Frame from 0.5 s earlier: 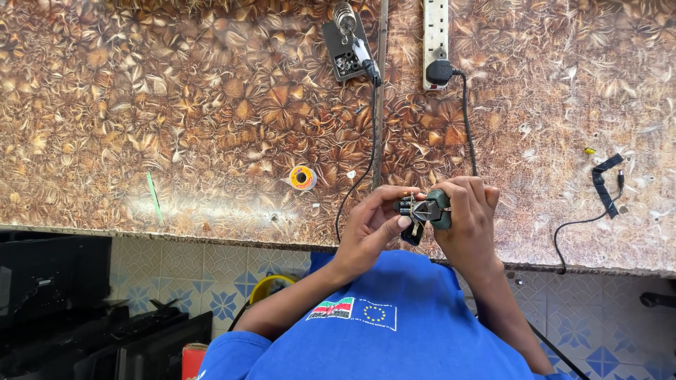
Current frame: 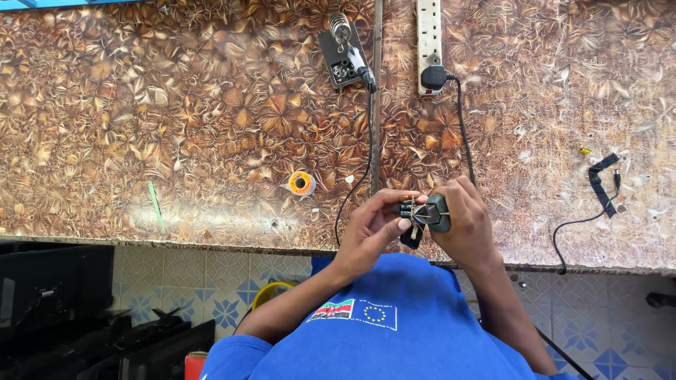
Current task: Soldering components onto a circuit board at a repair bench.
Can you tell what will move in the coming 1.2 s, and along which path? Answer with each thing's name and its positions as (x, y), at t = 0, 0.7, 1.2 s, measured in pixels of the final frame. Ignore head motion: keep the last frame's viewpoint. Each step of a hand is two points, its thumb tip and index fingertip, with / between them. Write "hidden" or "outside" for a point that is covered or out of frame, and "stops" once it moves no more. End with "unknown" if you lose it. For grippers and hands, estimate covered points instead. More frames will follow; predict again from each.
green-handled cutting pliers: (436, 213) (442, 201) (428, 186)
left hand: (409, 221)/(413, 194) (404, 213)/(414, 188) (384, 206)/(417, 186)
right hand: (428, 205)/(434, 201) (423, 198)/(436, 195) (427, 207)/(430, 170)

